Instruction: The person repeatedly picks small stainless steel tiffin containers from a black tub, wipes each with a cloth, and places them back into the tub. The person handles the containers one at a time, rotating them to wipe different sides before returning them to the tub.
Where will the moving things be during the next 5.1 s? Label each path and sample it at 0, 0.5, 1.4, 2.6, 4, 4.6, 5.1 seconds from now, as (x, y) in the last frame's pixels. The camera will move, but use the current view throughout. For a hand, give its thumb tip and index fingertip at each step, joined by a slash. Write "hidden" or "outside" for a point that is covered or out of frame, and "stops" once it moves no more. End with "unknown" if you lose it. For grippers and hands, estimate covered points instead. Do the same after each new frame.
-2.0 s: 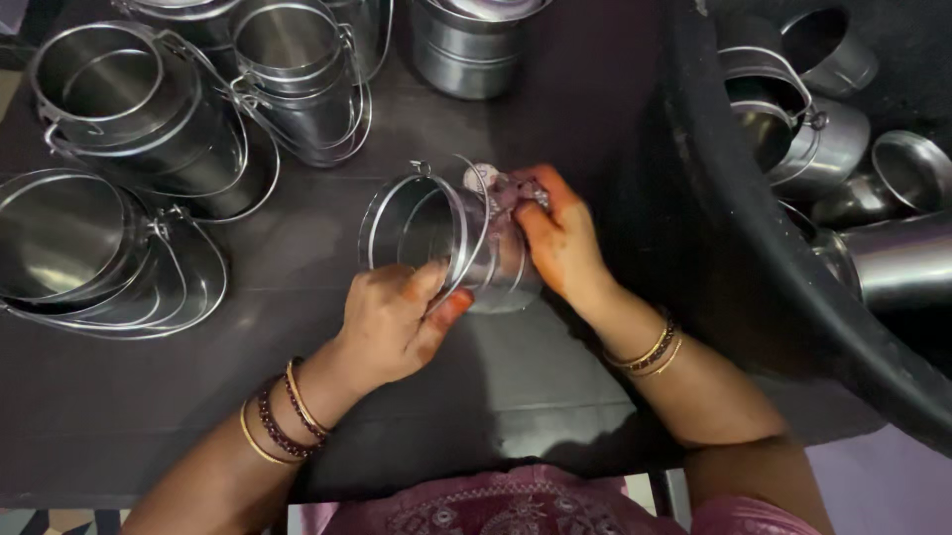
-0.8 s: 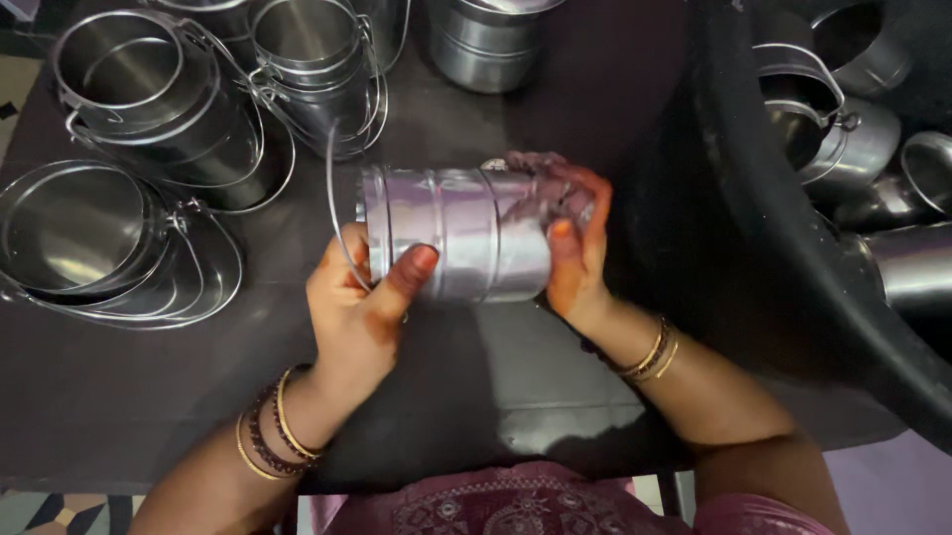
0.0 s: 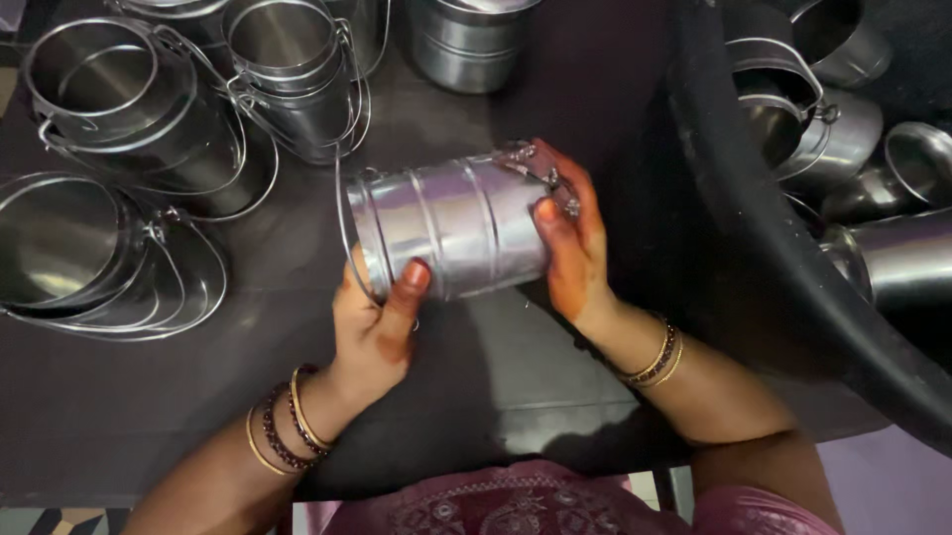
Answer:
ribbed steel pail with wire handle: (451, 227) (433, 218) (444, 222) (457, 284) (443, 195) (442, 244) (459, 255)
maroon patterned cloth: (544, 175) (420, 289) (524, 266) (472, 241) (459, 264) (509, 192) (518, 225)
left hand: (415, 271)/(416, 237) (347, 218)/(371, 240) (457, 298)/(445, 285) (436, 290)/(426, 295) (425, 266)/(448, 238) (453, 333)/(467, 306) (453, 351)/(461, 332)
right hand: (547, 206)/(540, 156) (439, 321)/(403, 311) (522, 222)/(498, 204) (472, 323)/(470, 196) (436, 353)/(444, 264) (545, 220)/(540, 162) (502, 300)/(492, 238)

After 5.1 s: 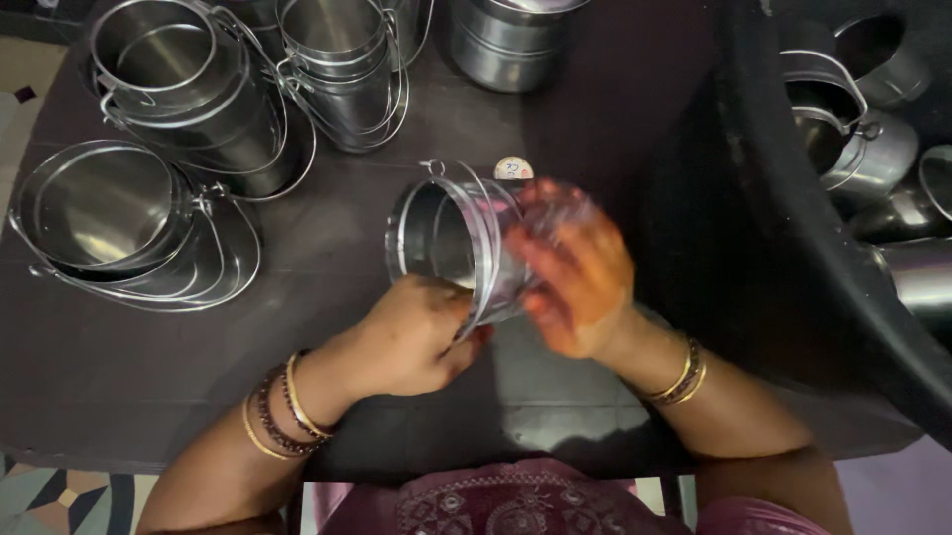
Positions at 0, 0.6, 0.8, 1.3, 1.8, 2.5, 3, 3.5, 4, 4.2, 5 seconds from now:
ribbed steel pail with wire handle: (483, 250) (482, 224) (477, 215) (420, 191) (442, 238) (469, 210) (448, 154) outside outside outside outside
maroon patterned cloth: (547, 223) (549, 277) (542, 273) (476, 279) (498, 290) stops
tall narrow-necked steel milk can: (918, 285) (918, 285) (918, 285) (918, 285) (918, 285) (918, 285) (918, 285) (918, 285) outside (950, 271) outside
left hand: (472, 345)/(481, 327) (476, 313)/(479, 290) (465, 319)/(471, 306) (437, 290)/(437, 274) (453, 323)/(465, 284) (476, 290)/(419, 240) (464, 277)/(409, 233) (812, 148)/(783, 58) outside outside outside
right hand: (526, 296)/(519, 235) (583, 215)/(535, 195) (560, 223)/(509, 236) (482, 329)/(478, 285) (540, 256)/(549, 200) (526, 276)/(521, 203) outside/(931, 309) outside (870, 303)/(802, 278) (857, 314)/(826, 286) outside

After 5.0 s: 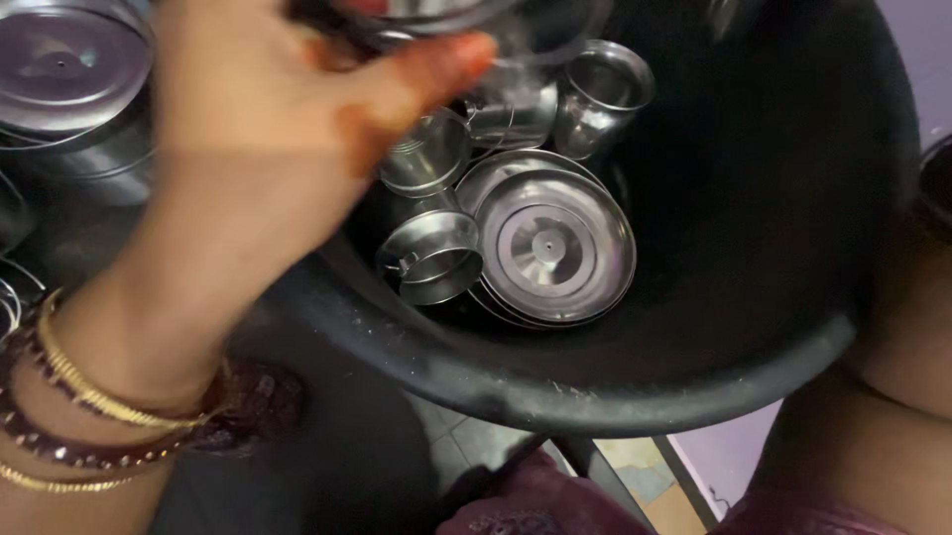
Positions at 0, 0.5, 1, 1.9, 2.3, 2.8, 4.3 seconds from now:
ribbed steel pail with wire handle: (483, 33) (590, 163) (590, 250) (582, 290) (600, 294) (623, 284) (594, 322)
tall narrow-necked steel milk can: (714, 18) (636, 43) (616, 116) (681, 219) (683, 208) (637, 219) (576, 270)
left hand: (468, 67)/(388, 25) (575, 245)/(522, 184) (527, 277)/(512, 248) (532, 333)/(533, 283) (576, 326)/(515, 302) (522, 272)/(502, 225) (552, 326)/(600, 296)
right hand: (702, 194)/(713, 165) (702, 225)/(698, 196) (710, 216)/(694, 193) (801, 298)/(811, 213) (795, 288)/(822, 204) (708, 282)/(722, 222) (593, 196)/(576, 148)

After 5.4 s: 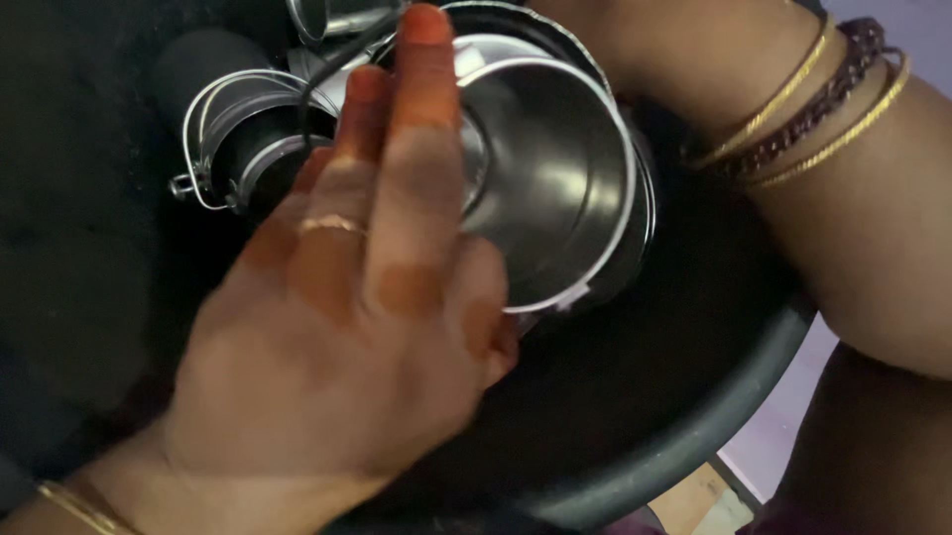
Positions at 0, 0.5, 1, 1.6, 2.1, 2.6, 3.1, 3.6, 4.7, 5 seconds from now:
ribbed steel pail with wire handle: (535, 171) (407, 185) (407, 182) (487, 211) (422, 193) (417, 189) (427, 185) (411, 192) (414, 183) (411, 202)
tall narrow-necked steel milk can: (521, 178) (555, 156) (561, 155) (509, 124) (440, 151) (413, 179) (427, 175) (407, 158) (415, 147) (422, 181)
round steel lid with knob: (632, 223) hidden hidden (563, 276) (596, 217) (561, 223) (565, 220) (568, 241) (497, 281) (517, 310)
round steel lid: (390, 202) (390, 202) (390, 202) (448, 208) (509, 215) (464, 231) (464, 231) (464, 231) (457, 254) (465, 270)
left hand: (476, 255)/(403, 201) (525, 220)/(511, 104) (478, 255)/(489, 155) (495, 232)/(420, 177) (445, 239)/(397, 190) (355, 246)/(389, 189) (382, 256)/(388, 215) (372, 219)/(368, 200) (371, 227)/(404, 189) (241, 467)/(248, 313)
right hand: (565, 207)/(540, 181) (519, 274)/(491, 249) (537, 273)/(513, 252) (507, 168)/(486, 147) (526, 92)/(516, 83) (512, 102)/(506, 97) (516, 123)/(503, 96) (625, 230)/(483, 174) (547, 290)/(469, 220) (513, 236)/(484, 199)

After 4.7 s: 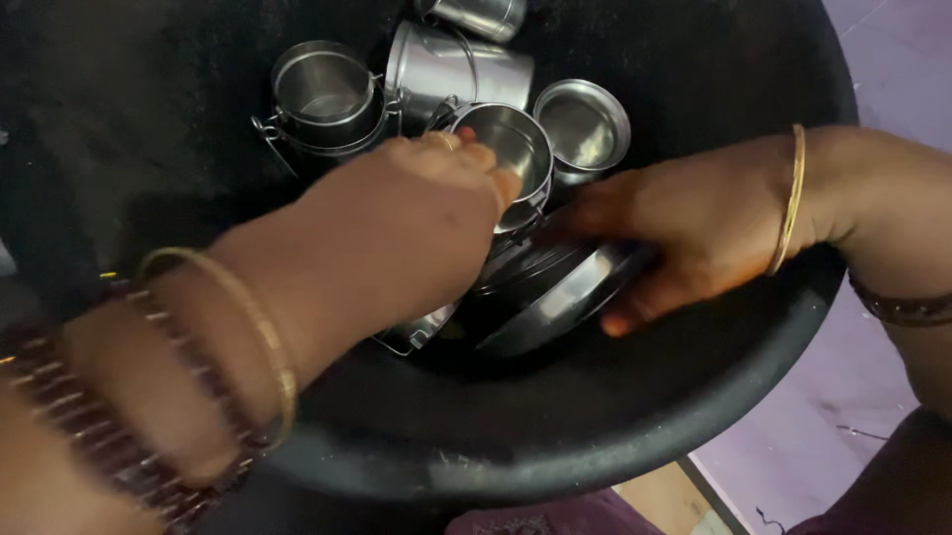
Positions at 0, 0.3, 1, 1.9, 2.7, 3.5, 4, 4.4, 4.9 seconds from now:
ribbed steel pail with wire handle: (491, 193) (483, 217) stops
maroon patterned cloth: (173, 471) (173, 471) (173, 471) (131, 469) (128, 485) (200, 391) (147, 432) (133, 454) (186, 420)
tall narrow-necked steel milk can: (500, 160) (499, 200) stops
small steel pail with wire handle: hidden hidden outside hidden outside (100, 472) (118, 458) (163, 447) (143, 466)
round steel lid with knob: (562, 300) (575, 332) (575, 332) hidden hidden hidden hidden hidden hidden
round steel lid: (533, 267) (536, 284) (460, 372) hidden hidden hidden hidden hidden hidden
left hand: (457, 226)/(492, 197) (358, 420)/(416, 278) outside/(59, 521) outside outside (149, 475)/(96, 460) (160, 498)/(137, 447) (221, 495)/(204, 467) (221, 500)/(200, 469)
right hand: (608, 319)/(539, 238) (589, 261)/(560, 221) (132, 532)/(59, 471) (185, 513)/(120, 472) (164, 502)/(115, 496) (221, 394)/(191, 365) (175, 451)/(142, 450) (128, 489)/(95, 440) (146, 403)/(129, 394)

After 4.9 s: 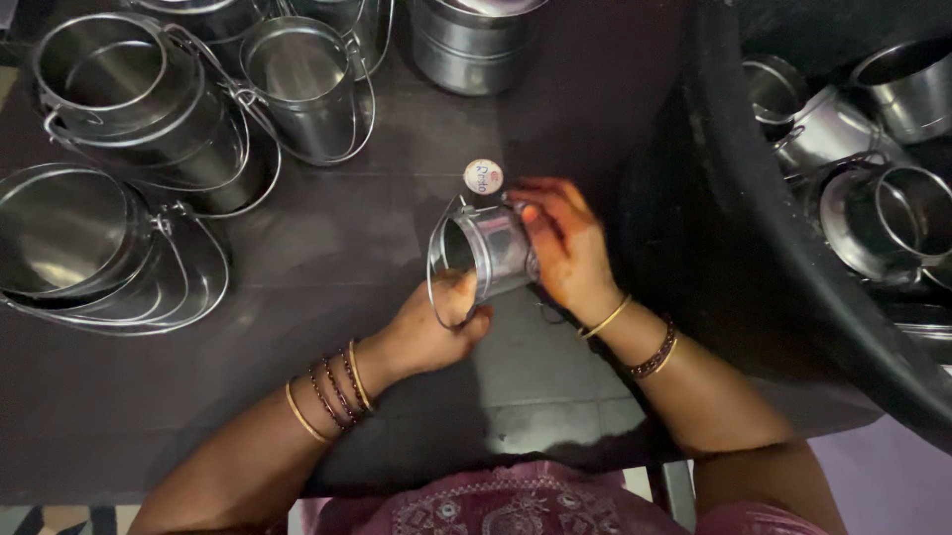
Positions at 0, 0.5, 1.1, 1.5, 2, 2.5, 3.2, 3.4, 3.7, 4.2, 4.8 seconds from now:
maroon patterned cloth: (533, 238) (488, 255) (468, 240) (493, 245) (510, 234) (508, 234) (499, 240) (479, 251) (502, 208) (475, 245) (504, 233)
small steel pail with wire handle: (488, 251) (464, 263) (459, 240) (455, 245) (484, 245) (452, 240) (460, 250) (450, 245) (447, 236) stops
left hand: (488, 315)/(489, 282) (506, 331)/(490, 284) (426, 247)/(462, 243) (445, 268)/(466, 232) (500, 345)/(492, 285) (496, 289)/(454, 285) (511, 321)/(472, 298) (502, 308)/(475, 270) (490, 290)/(459, 263) (472, 268)/(458, 271) (483, 285)/(461, 251)
right hand: (530, 207)/(515, 193) (478, 275)/(468, 222) (462, 275)/(444, 234) (474, 267)/(478, 219) (486, 257)/(473, 223) (511, 195)/(492, 190) (484, 222)/(459, 204) (463, 269)/(464, 216) (502, 212)/(510, 173) (467, 275)/(463, 227) (507, 205)/(493, 184)

